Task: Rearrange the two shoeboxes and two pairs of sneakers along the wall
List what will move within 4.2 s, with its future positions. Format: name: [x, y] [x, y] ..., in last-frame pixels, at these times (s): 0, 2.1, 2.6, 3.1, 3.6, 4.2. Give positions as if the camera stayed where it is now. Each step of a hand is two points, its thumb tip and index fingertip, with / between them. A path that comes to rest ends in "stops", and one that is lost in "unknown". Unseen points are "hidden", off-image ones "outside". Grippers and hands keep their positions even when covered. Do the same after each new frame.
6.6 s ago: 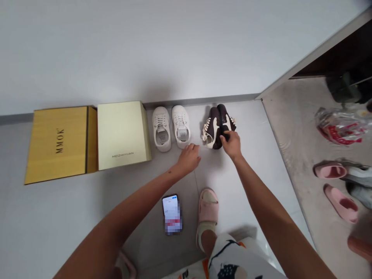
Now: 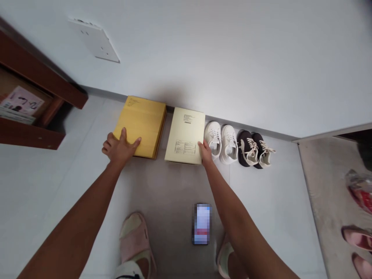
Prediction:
black sneaker with white stripe: [247, 148] [250, 146] [255, 150] [254, 153] stops
black sneaker with white stripe: [262, 151] [274, 153] [269, 152] stops
left hand: [141, 140]/[125, 131] [257, 160]/[255, 159] [258, 171]/[249, 163] [194, 208]/[201, 199] [133, 165]/[136, 155] [118, 140]/[120, 138]
right hand: [199, 142]/[199, 138] [271, 161]/[267, 163] [269, 165]/[267, 160] [240, 190]/[236, 179] [153, 175]/[162, 160] [148, 144]/[162, 140]

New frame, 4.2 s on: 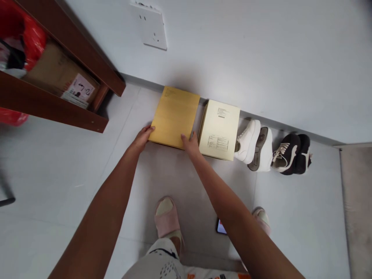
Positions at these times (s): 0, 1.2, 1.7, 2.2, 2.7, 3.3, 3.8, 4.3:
left hand: [155, 128]/[155, 126] [142, 127]/[148, 126] [148, 132]/[149, 128] [146, 131]/[152, 130] [158, 139]/[159, 140] [147, 132]/[149, 132] [149, 128]/[148, 126] [151, 127]/[143, 123]

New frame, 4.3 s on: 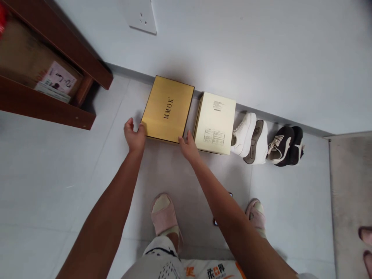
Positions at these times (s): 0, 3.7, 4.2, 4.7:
pale cream shoebox: [215, 123] [210, 121] [206, 120] [206, 120]
left hand: [144, 122]/[135, 118] [192, 138]/[193, 133] [230, 139]/[231, 122] [238, 152]/[231, 140]
right hand: [182, 135]/[189, 129] [221, 140]/[219, 135] [260, 165]/[259, 154] [253, 162]/[257, 152]

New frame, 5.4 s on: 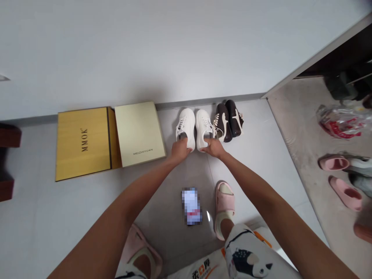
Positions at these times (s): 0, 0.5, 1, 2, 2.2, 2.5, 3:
white sneaker: [185, 129] [177, 125] stops
white sneaker: [204, 129] [195, 123] [192, 126] stops
black sneaker with white stripe: [222, 122] [222, 122] [222, 122] [221, 122] [220, 122] [214, 120] [213, 121]
black sneaker with white stripe: [235, 118] [235, 118] [235, 118] [233, 119] [234, 120] [229, 119] [226, 120]
left hand: [190, 150]/[187, 145] [183, 143]/[184, 138] [182, 142]/[184, 140] [221, 142]/[218, 139] [220, 140]/[219, 138] [218, 137]/[220, 135] [216, 136]/[219, 135]
right hand: [201, 150]/[203, 147] [195, 145]/[195, 141] [193, 146]/[192, 142] [233, 136]/[238, 131] [231, 137]/[233, 133] [229, 137]/[229, 133] [226, 136]/[225, 131]

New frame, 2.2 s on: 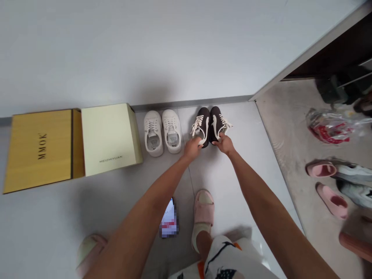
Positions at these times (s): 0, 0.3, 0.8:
black sneaker with white stripe: [201, 127] [193, 125] [193, 125]
black sneaker with white stripe: [218, 125] [212, 123] [209, 124]
right hand: [214, 143]/[217, 139] [212, 143]/[212, 138] [208, 142]/[208, 136]

